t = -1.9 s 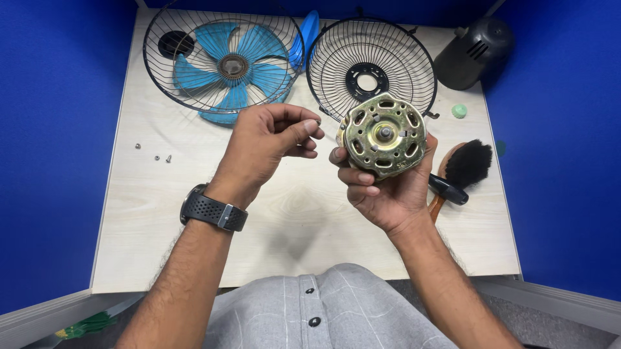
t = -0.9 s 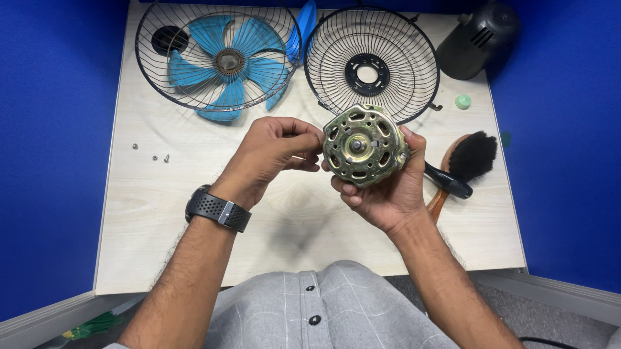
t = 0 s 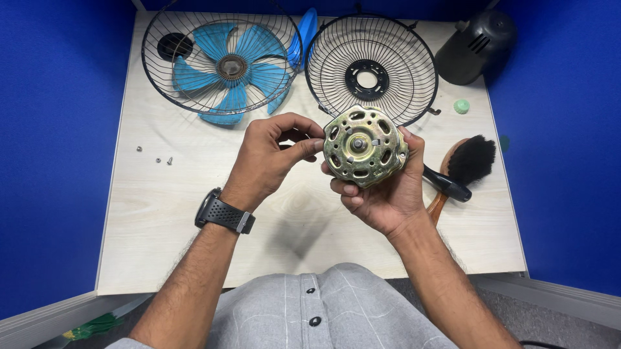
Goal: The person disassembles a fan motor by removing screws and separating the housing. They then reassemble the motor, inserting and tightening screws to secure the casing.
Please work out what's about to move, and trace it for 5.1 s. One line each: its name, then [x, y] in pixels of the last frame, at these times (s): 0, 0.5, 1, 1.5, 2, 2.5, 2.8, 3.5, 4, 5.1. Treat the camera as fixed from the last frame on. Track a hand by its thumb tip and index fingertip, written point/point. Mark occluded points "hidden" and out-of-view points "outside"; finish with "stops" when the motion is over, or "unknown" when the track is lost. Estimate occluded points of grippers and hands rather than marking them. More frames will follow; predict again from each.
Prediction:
left hand: [322, 144]/[322, 133] [319, 138]/[322, 135] [321, 140]/[322, 131] [313, 147]/[318, 147] [316, 141]/[318, 132] [316, 142]/[318, 132] [315, 143]/[318, 133] [315, 143]/[317, 133] [313, 142]/[318, 144] [319, 141]/[320, 129]

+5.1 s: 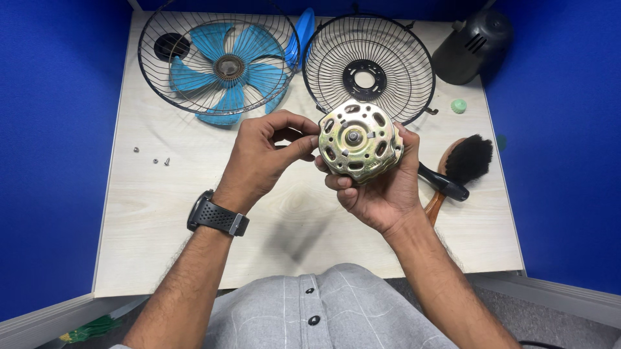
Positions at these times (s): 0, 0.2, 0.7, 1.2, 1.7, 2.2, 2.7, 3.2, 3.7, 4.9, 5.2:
brass-colored fan motor: [359, 141] [360, 138] [359, 139] [358, 139] [358, 141] [359, 141] [359, 142] [359, 142] [359, 142] [399, 130] [397, 133]
left hand: [317, 141]/[318, 129] [315, 138]/[319, 128] [314, 141]/[317, 132] [315, 140]/[315, 130] [314, 141]/[315, 132] [315, 142]/[317, 131] [316, 140]/[314, 130] [315, 139]/[315, 129] [315, 142]/[316, 133] [315, 124]/[317, 114] [335, 127]/[340, 111]
right hand: [402, 122]/[330, 131] [403, 122]/[331, 127] [403, 123]/[330, 130] [402, 122]/[330, 131] [402, 123]/[330, 132] [404, 123]/[330, 132] [403, 124]/[330, 132] [403, 125]/[330, 132] [402, 125]/[330, 133] [423, 129]/[355, 134] [427, 132]/[351, 138]

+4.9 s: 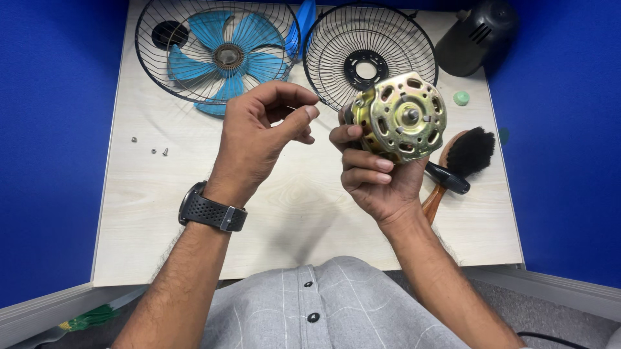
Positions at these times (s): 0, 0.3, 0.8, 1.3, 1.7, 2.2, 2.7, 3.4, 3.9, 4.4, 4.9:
brass-colored fan motor: [399, 117] [396, 121] [383, 128] [362, 141] [361, 142] [364, 134] [374, 127] [374, 126] [368, 128] stops
left hand: [313, 110]/[315, 100] [333, 114]/[338, 98] [335, 119]/[337, 109] [315, 135]/[318, 134] [317, 139]/[317, 137] [321, 130]/[321, 122] [327, 125]/[327, 114] [326, 123]/[327, 111] [320, 118]/[322, 117] [317, 123]/[319, 120] [324, 124]/[322, 119]
right hand: [423, 117]/[354, 122] [427, 120]/[350, 126] [435, 117]/[347, 123] [410, 116]/[333, 131] [408, 116]/[339, 128] [411, 112]/[336, 124] [423, 115]/[339, 122] [427, 119]/[336, 125] [418, 115]/[333, 125] stops

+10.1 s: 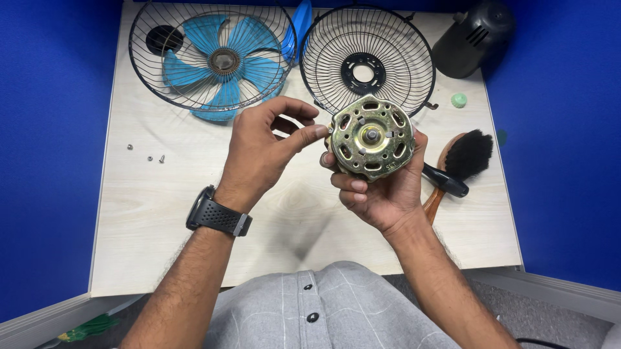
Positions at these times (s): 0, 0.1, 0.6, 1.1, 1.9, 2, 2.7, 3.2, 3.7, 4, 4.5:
left hand: [323, 129]/[314, 114] [308, 118]/[304, 109] [312, 122]/[303, 111] [323, 138]/[321, 124] [323, 133]/[318, 117] [305, 117]/[303, 110] [323, 135]/[313, 122] [325, 139]/[320, 131] [324, 141]/[322, 132] [323, 134]/[315, 126] [320, 143]/[319, 134]
right hand: [421, 126]/[335, 137] [423, 127]/[336, 137] [421, 129]/[335, 136] [418, 126]/[335, 132] [414, 125]/[337, 131] [414, 126]/[336, 133] [412, 127]/[336, 133] [416, 125]/[339, 131] [412, 125]/[339, 131] [412, 126]/[338, 130] [405, 125]/[337, 134]

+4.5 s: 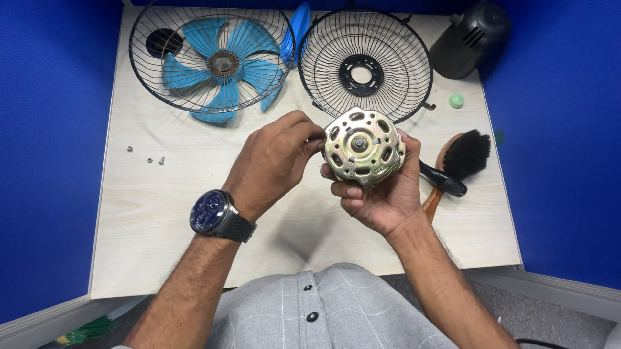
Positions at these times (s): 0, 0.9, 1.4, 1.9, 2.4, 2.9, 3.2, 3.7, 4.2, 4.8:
brass-colored fan motor: [363, 146] [361, 152] [368, 152] [363, 155] [362, 151] [362, 153] [335, 153] [288, 159] [272, 166] [225, 186]
left hand: [321, 146]/[320, 137] [318, 149]/[318, 144] [326, 147]/[324, 141] [321, 157]/[321, 147] [316, 147]/[316, 142] [316, 147]/[321, 142] [287, 137]/[289, 138] [273, 176]/[275, 140] [276, 180]/[259, 153] [234, 194]/[216, 191]
right hand: [405, 128]/[338, 137] [403, 130]/[329, 142] [412, 133]/[336, 150] [401, 130]/[328, 151] [400, 128]/[328, 148] [402, 126]/[332, 146] [347, 133]/[319, 151] [278, 187]/[298, 138] [265, 198]/[279, 146] [237, 218]/[225, 165]

